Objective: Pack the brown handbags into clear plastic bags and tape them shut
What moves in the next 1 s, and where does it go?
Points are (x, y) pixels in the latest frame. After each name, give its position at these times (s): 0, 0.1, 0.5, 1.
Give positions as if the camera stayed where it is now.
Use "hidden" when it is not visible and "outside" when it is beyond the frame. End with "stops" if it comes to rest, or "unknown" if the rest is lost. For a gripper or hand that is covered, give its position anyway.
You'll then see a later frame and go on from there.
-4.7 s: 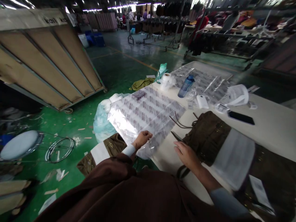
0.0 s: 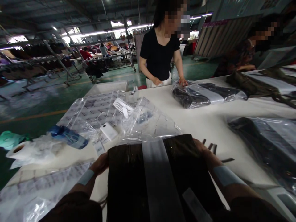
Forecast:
brown handbag with white paper band: (157, 182) (160, 187) stops

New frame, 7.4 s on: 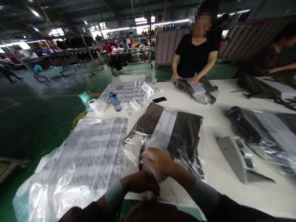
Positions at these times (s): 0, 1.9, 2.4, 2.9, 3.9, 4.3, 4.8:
brown handbag with white paper band: (167, 131) (172, 128) (176, 125) (172, 125) (173, 125) (172, 124) (170, 127)
clear plastic bag: (166, 145) (172, 137) (176, 135) (173, 139) (175, 140) (175, 139) (173, 142)

